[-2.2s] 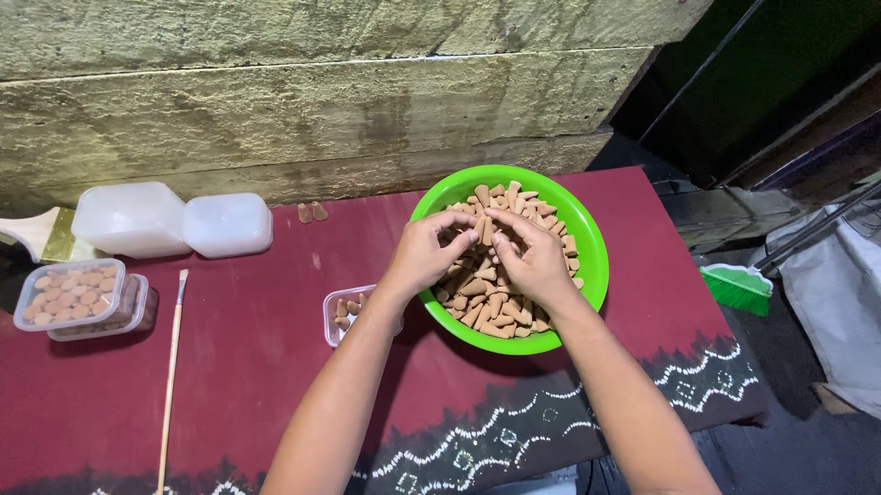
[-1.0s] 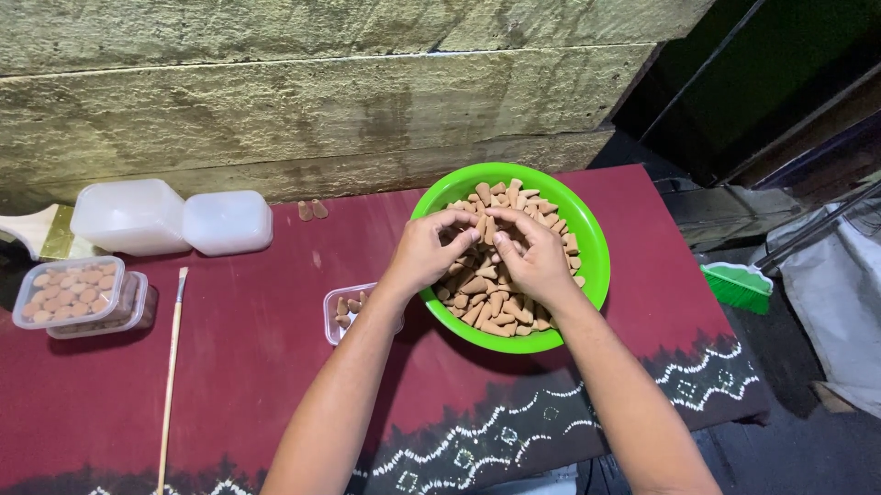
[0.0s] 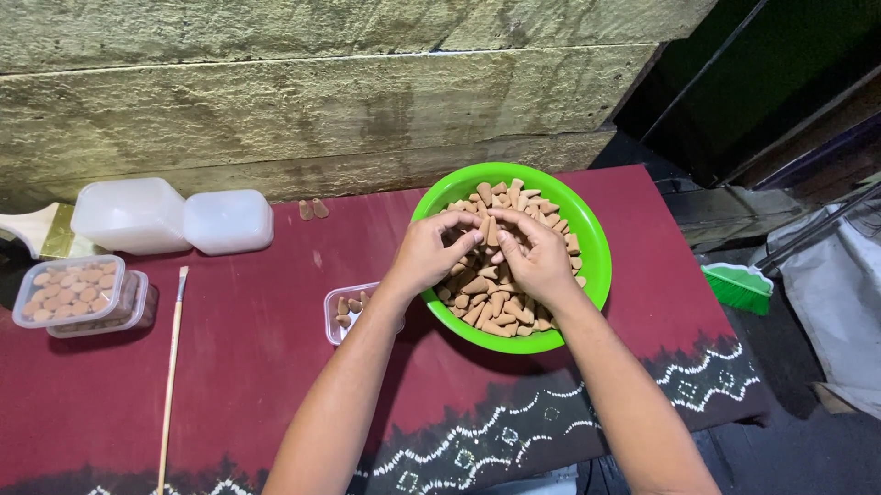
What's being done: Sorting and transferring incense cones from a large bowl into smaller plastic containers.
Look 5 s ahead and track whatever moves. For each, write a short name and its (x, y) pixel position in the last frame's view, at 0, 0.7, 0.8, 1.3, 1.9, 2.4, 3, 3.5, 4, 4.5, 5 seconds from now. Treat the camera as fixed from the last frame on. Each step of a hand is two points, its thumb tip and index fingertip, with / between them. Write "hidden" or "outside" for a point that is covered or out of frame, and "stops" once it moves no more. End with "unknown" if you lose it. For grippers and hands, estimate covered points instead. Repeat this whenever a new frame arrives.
tan incense cone: (483, 227) (485, 227) (485, 226) (485, 227) (483, 229) (483, 230) (481, 228) (479, 228) (464, 221) (347, 257) (341, 291)
tan incense cone: (493, 232) (493, 232) (493, 232) (493, 233) (489, 230) (490, 230) (489, 229) (496, 231) (532, 221) (521, 221) (511, 225)
left hand: (476, 235)/(484, 220) (477, 235)/(485, 221) (477, 235)/(485, 221) (479, 236)/(486, 222) (483, 236)/(487, 223) (484, 237)/(486, 224) (479, 237)/(484, 225) (478, 235)/(483, 224) (459, 215)/(466, 205) (337, 250)/(343, 235) (337, 291)/(340, 280)
right hand: (503, 228)/(493, 209) (499, 235)/(494, 214) (499, 235)/(497, 213) (499, 229)/(495, 212) (494, 234)/(491, 218) (491, 233)/(491, 217) (487, 233)/(487, 217) (504, 222)/(496, 207) (530, 215)/(530, 204) (518, 216)/(520, 202) (509, 224)/(506, 212)

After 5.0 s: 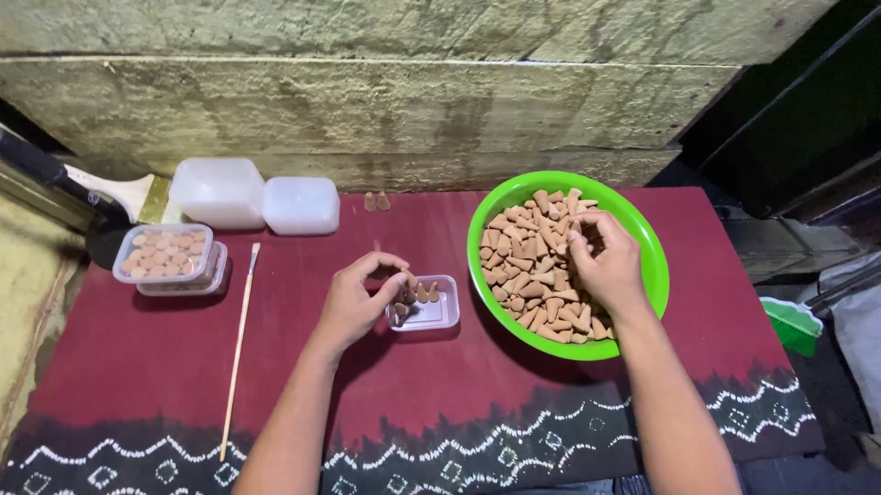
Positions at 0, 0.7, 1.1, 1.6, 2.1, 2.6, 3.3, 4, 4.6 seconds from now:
tan incense cone: (409, 279) (406, 300) (407, 304) (409, 303) (411, 306) (414, 307) (414, 307) hidden hidden
tan incense cone: (575, 232) (572, 234) (571, 234) (570, 234) (571, 234) (574, 232) (554, 239) (508, 190) (502, 192)
left hand: (407, 279)/(410, 269) (412, 300)/(407, 296) (411, 308)/(405, 303) (410, 307)/(404, 302) (405, 303)/(403, 298) (400, 281)/(383, 304) (554, 257)/(557, 220) (505, 202)/(505, 195) (498, 201)/(498, 196)
right hand: (574, 231)/(572, 219) (572, 232)/(570, 221) (571, 231)/(569, 220) (570, 232)/(567, 221) (570, 233)/(568, 222) (574, 229)/(572, 220) (563, 235)/(561, 224) (562, 233)/(561, 220) (524, 284)/(523, 269)

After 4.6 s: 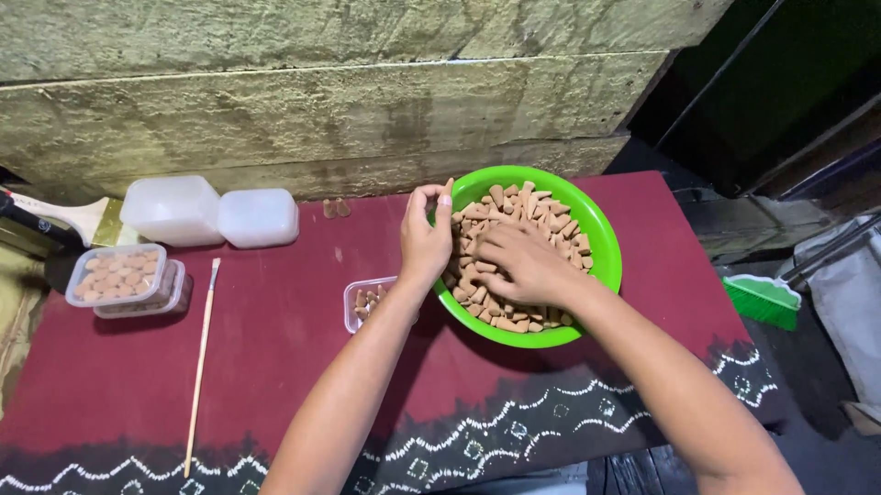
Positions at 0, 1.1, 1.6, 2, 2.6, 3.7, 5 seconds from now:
tan incense cone: (447, 187) (459, 193) (452, 170) (457, 182) (479, 194) (481, 203) (481, 203)
left hand: (443, 196)/(444, 191) (461, 202)/(457, 193) (452, 182)/(453, 169) (458, 190)/(459, 180) (478, 200)/(479, 188) stops
right hand: (478, 276)/(477, 261) (472, 232)/(472, 223) (469, 253)/(464, 233) (466, 245)/(467, 236) (496, 212)/(503, 200) (490, 212)/(496, 204) (499, 208)/(496, 207)

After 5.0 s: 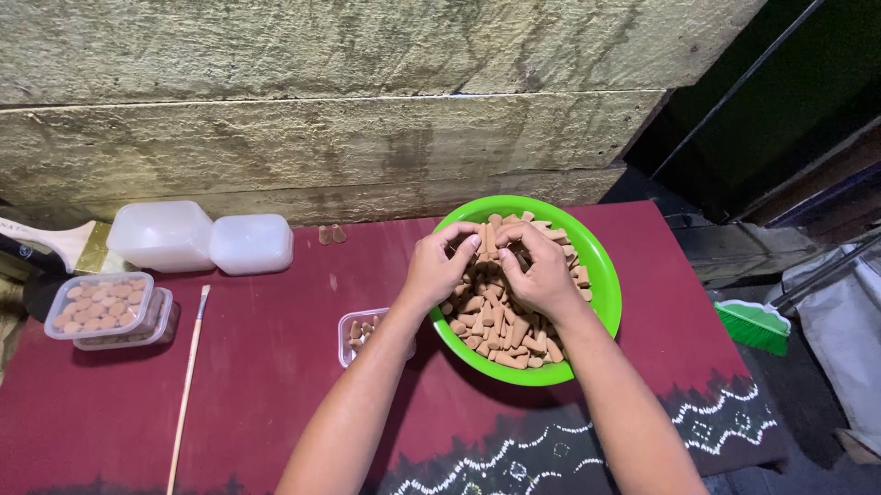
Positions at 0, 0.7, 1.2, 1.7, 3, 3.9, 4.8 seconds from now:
right hand: (500, 246)/(497, 245) (491, 251)/(495, 245) (489, 253)/(496, 243) (490, 250)/(496, 240) (485, 253)/(487, 217) stops

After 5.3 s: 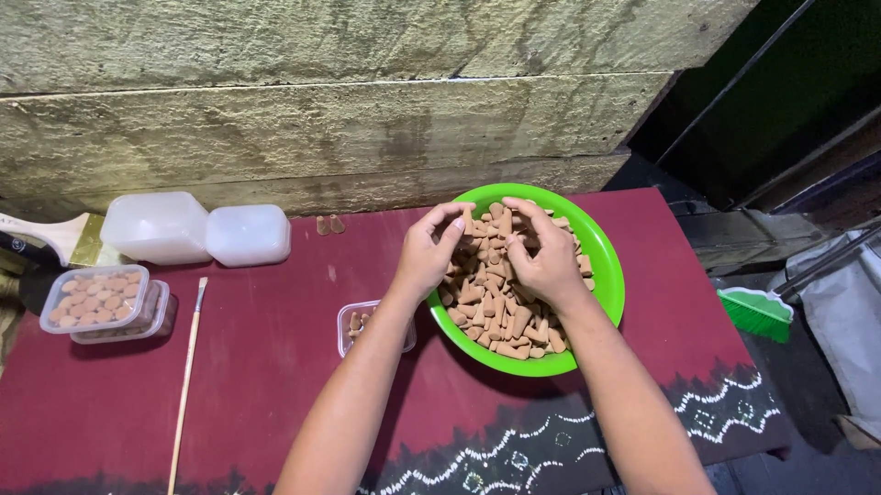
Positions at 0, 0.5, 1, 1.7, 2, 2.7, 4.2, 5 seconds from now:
tan incense cone: (467, 221) (459, 217) (469, 227) (468, 224) (474, 224) (394, 241) (374, 326) (375, 327)
left hand: (457, 217)/(469, 201) (458, 225)/(463, 203) (463, 223)/(464, 226) (468, 220)/(472, 225) (472, 223)/(478, 215) (388, 223)/(392, 217) (375, 333)/(377, 330) (372, 337)/(378, 329)
right hand: (513, 238)/(506, 200) (504, 238)/(509, 207) (496, 245)/(505, 225) (508, 233)/(500, 230) (513, 222)/(496, 218) (509, 242)/(491, 237) (495, 248)/(489, 246) (495, 248)/(488, 247)

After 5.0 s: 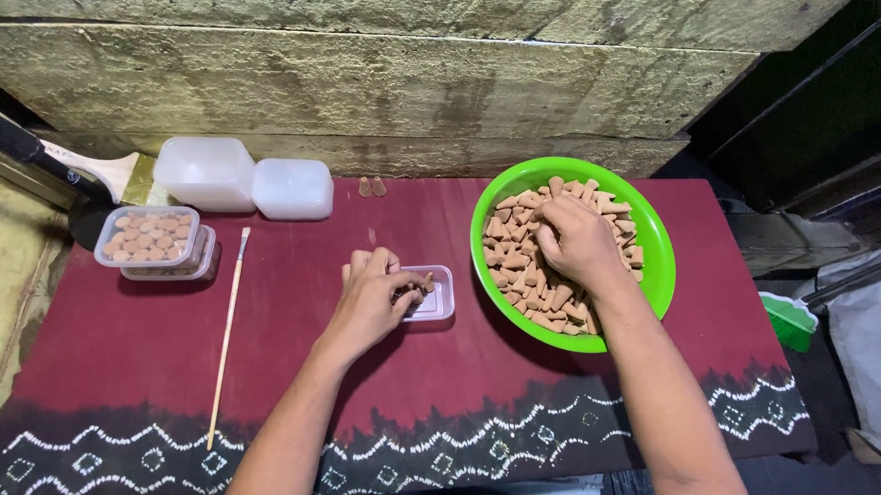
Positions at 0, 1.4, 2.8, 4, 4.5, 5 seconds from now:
tan incense cone: hidden (552, 203) (522, 195) (542, 205) (554, 209) (553, 211)
left hand: (414, 299)/(420, 292) (547, 214)/(554, 183) (518, 199)/(519, 186) (536, 211)/(542, 191) (547, 212)/(559, 193) (547, 216)/(558, 197)
right hand: (544, 223)/(537, 221) (565, 194)/(565, 184) (531, 249)/(525, 238) (568, 201)/(567, 190) stops

